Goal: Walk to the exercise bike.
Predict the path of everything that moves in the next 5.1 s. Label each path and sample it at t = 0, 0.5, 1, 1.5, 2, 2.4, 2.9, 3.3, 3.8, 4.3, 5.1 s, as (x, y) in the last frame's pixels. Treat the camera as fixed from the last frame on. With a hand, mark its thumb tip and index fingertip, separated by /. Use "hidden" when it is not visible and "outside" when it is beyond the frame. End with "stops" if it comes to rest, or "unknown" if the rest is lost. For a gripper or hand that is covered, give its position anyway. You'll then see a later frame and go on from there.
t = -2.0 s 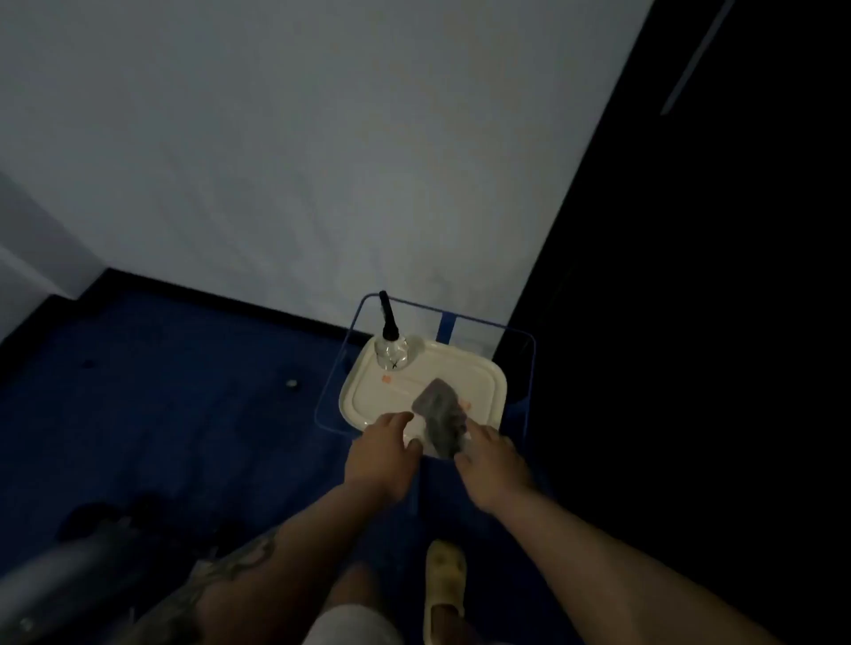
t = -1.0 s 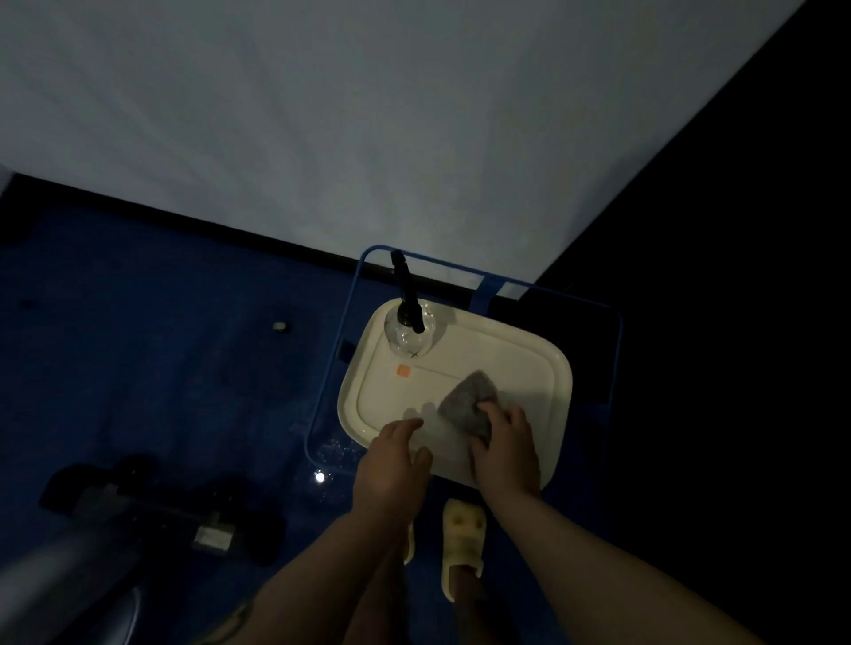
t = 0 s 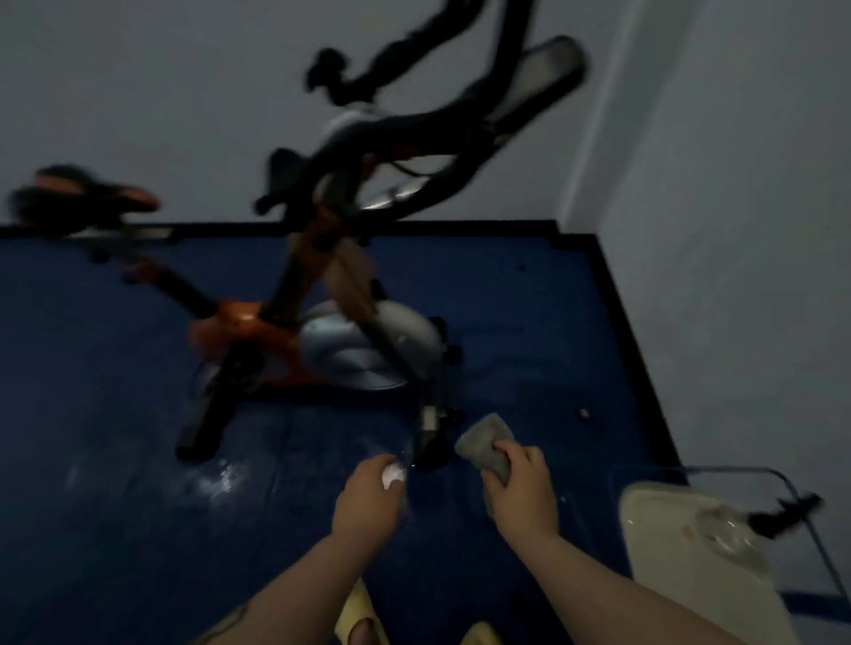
gray rag: (485, 447) (169, 467) (34, 399) outside outside outside (11, 185) (68, 157) (131, 141) (197, 120) (262, 99)
left hand: (396, 476)/(391, 450) (55, 563)/(51, 540) outside outside outside outside outside (5, 146)/(20, 145) (101, 125)/(118, 127) (175, 107)/(189, 112) (272, 66)/(285, 67)
right hand: (486, 466)/(491, 442) (161, 493)/(164, 465) (24, 415)/(30, 394) outside outside outside outside/(7, 179) (50, 156)/(65, 152) (113, 136)/(128, 136) (182, 115)/(193, 115) (252, 91)/(255, 91)

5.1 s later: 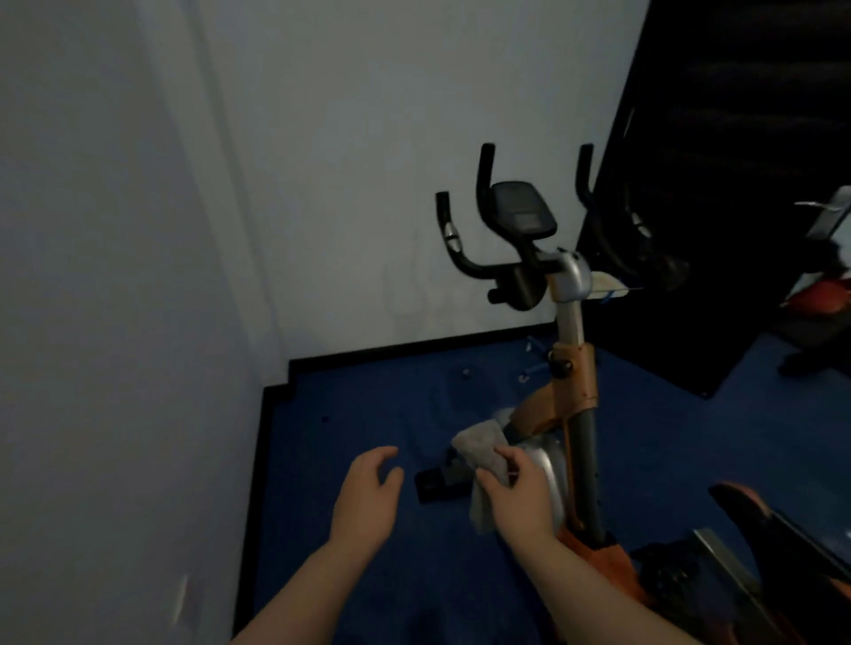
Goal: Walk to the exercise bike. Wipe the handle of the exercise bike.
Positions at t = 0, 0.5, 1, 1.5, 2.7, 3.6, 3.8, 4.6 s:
gray rag: (483, 455) (531, 300) (512, 277) (507, 263) (517, 273) (524, 269) (556, 252) (539, 261)
left hand: (397, 466)/(396, 442) (471, 308)/(474, 289) (488, 274)/(497, 267) (494, 264)/(509, 264) (496, 261)/(503, 265) (494, 270)/(507, 269) (503, 260)/(510, 252) (511, 252)/(508, 256)
right hand: (480, 470)/(492, 449) (528, 312)/(541, 298) (513, 293)/(509, 282) (504, 274)/(500, 265) (518, 257)/(523, 270) (524, 278)/(524, 266) (565, 246)/(564, 242) (528, 267)/(533, 265)

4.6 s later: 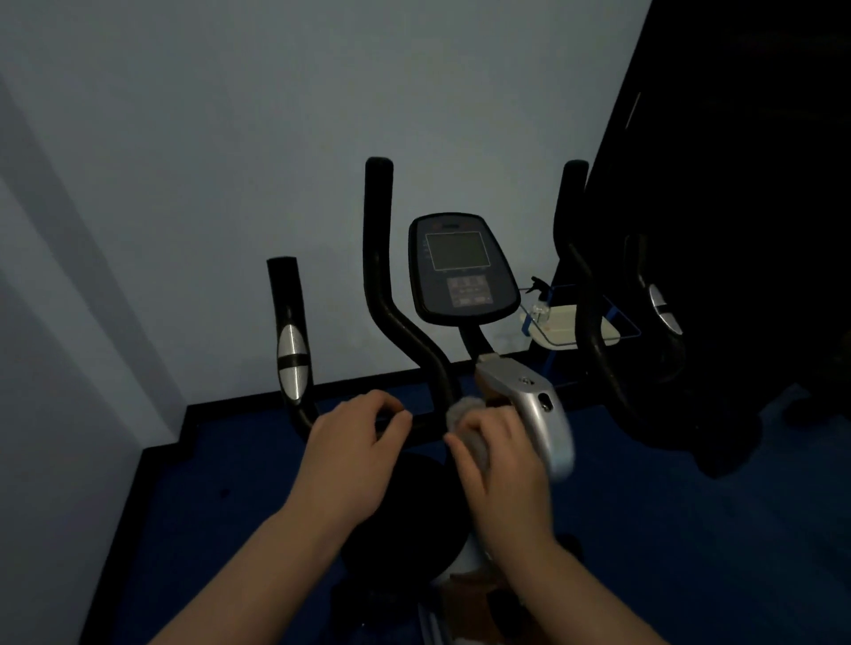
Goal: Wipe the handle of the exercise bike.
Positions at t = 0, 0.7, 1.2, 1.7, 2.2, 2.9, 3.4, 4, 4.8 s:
gray rag: (468, 426) (448, 367) (461, 413) (490, 442) (465, 406) (402, 312) (386, 307) (406, 212) (396, 209)
left hand: (407, 406)/(409, 402) (404, 408)/(408, 404) (402, 409)/(409, 410) (401, 409)/(409, 412) (397, 402)/(406, 399) (314, 266)/(314, 247) (307, 258)/(313, 263) stops
right hand: (444, 440)/(455, 435) (433, 362)/(441, 361) (439, 435)/(444, 416) (462, 433)/(473, 444) (446, 396)/(457, 406) (377, 323)/(397, 306) (364, 317)/(379, 303) (399, 193)/(414, 196) (385, 207)/(395, 206)

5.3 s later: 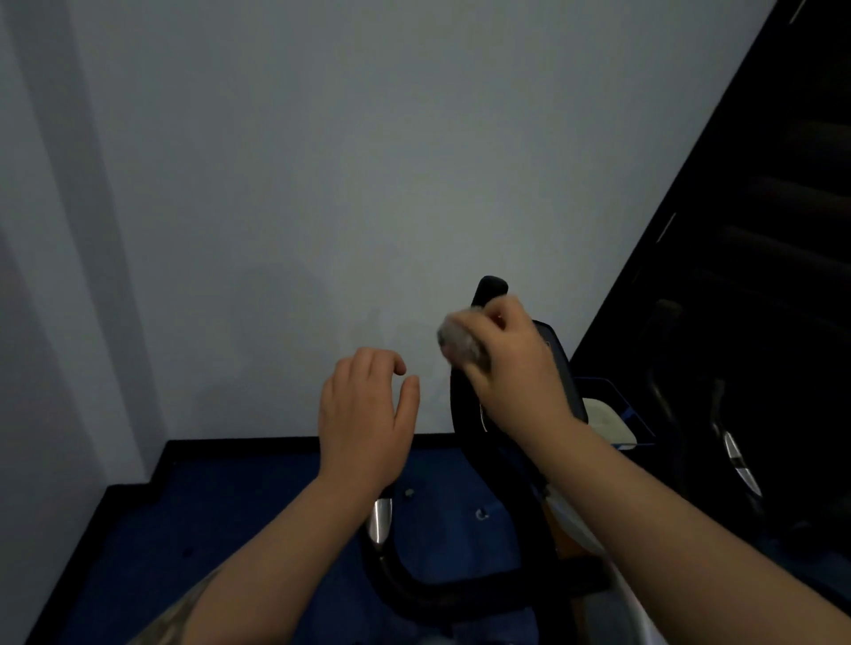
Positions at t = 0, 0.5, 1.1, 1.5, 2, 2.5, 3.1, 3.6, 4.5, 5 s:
gray rag: (460, 343) (450, 355) (504, 469) (542, 518) (573, 585) (580, 535) (583, 538) (520, 596) (408, 574) (380, 448)
left hand: (409, 375)/(402, 375) (407, 374)/(403, 378) (401, 378)/(401, 369) (514, 542)/(511, 499) (517, 571)/(501, 536) (517, 575)/(513, 558) (518, 575)/(511, 558) (398, 564)/(415, 524) (367, 512)/(391, 479) (353, 388)/(383, 354)
right hand: (456, 357)/(454, 327) (442, 359)/(450, 344) (478, 498)/(485, 479) (521, 528)/(523, 492) (560, 585)/(554, 573) (580, 544)/(594, 551) (584, 548)/(593, 548) (532, 620)/(500, 569) (383, 574)/(419, 551) (363, 435)/(385, 436)

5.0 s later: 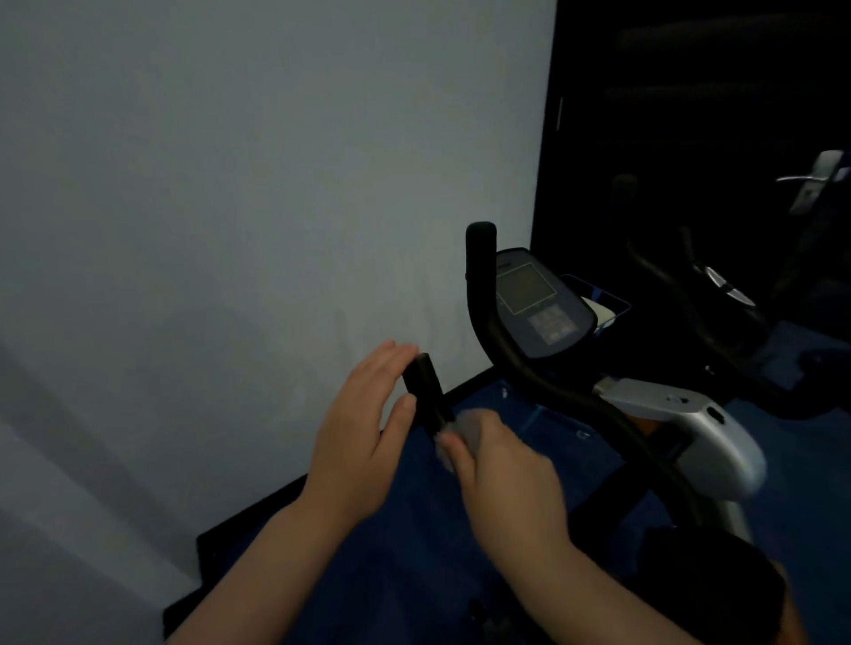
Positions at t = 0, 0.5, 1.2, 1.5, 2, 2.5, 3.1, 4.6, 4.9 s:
gray rag: (461, 434) (431, 374) (431, 383) (516, 496) (536, 527) (552, 533) (539, 527) (539, 513) (579, 518)
left hand: (411, 393)/(419, 347) (399, 407)/(403, 355) (400, 408)/(396, 356) (448, 429)/(442, 365) (479, 441)/(476, 393) (479, 446)/(470, 401) (490, 460)/(477, 409) (517, 445)/(532, 407) (531, 441)/(551, 439)
right hand: (443, 430)/(456, 420) (420, 365)/(415, 357) (410, 388)/(416, 365) (493, 516)/(513, 514) (518, 555)/(513, 522) (560, 574)/(516, 515) (532, 576)/(532, 523) (514, 531)/(506, 498) (596, 533)/(557, 490)

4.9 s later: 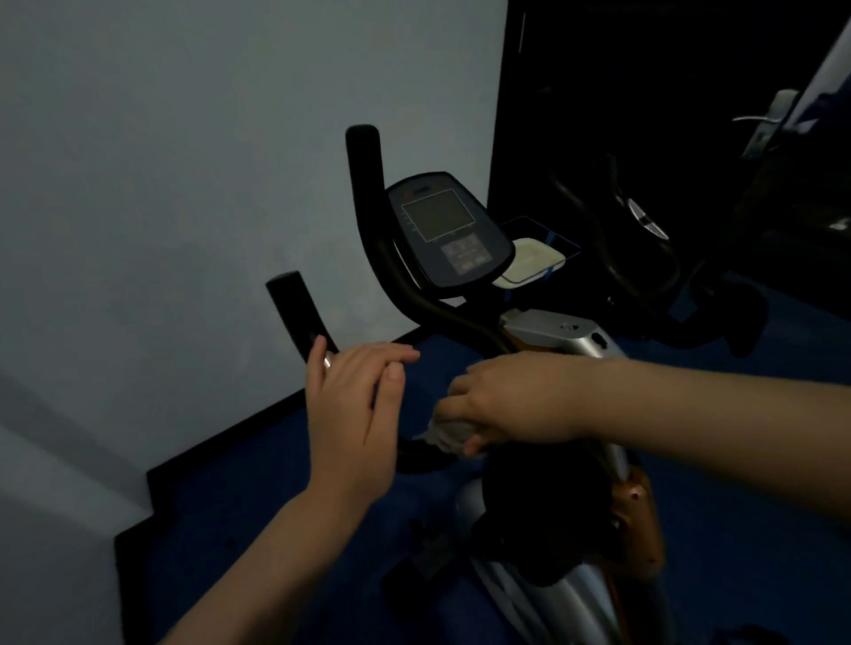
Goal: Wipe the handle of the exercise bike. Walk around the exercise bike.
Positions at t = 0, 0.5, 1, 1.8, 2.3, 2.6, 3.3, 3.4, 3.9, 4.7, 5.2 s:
gray rag: (451, 435) (486, 381) (525, 360) (535, 375) (538, 328) (523, 379) (541, 392) (560, 405) (588, 611) outside hidden
left hand: (386, 356)/(418, 357) (425, 372)/(446, 371) (476, 364)/(483, 348) (484, 366)/(497, 368) (479, 363)/(491, 373) (477, 371)/(489, 387) (493, 390)/(505, 386) (503, 406)/(510, 385) (504, 575)/(493, 488) outside unknown
right hand: (461, 448)/(437, 411) (492, 398)/(471, 373) (529, 371)/(510, 348) (535, 390)/(519, 345) (527, 323)/(511, 319) (529, 400)/(519, 353) (533, 414)/(531, 364) (544, 421)/(548, 381) (567, 593)/(557, 581) outside unknown

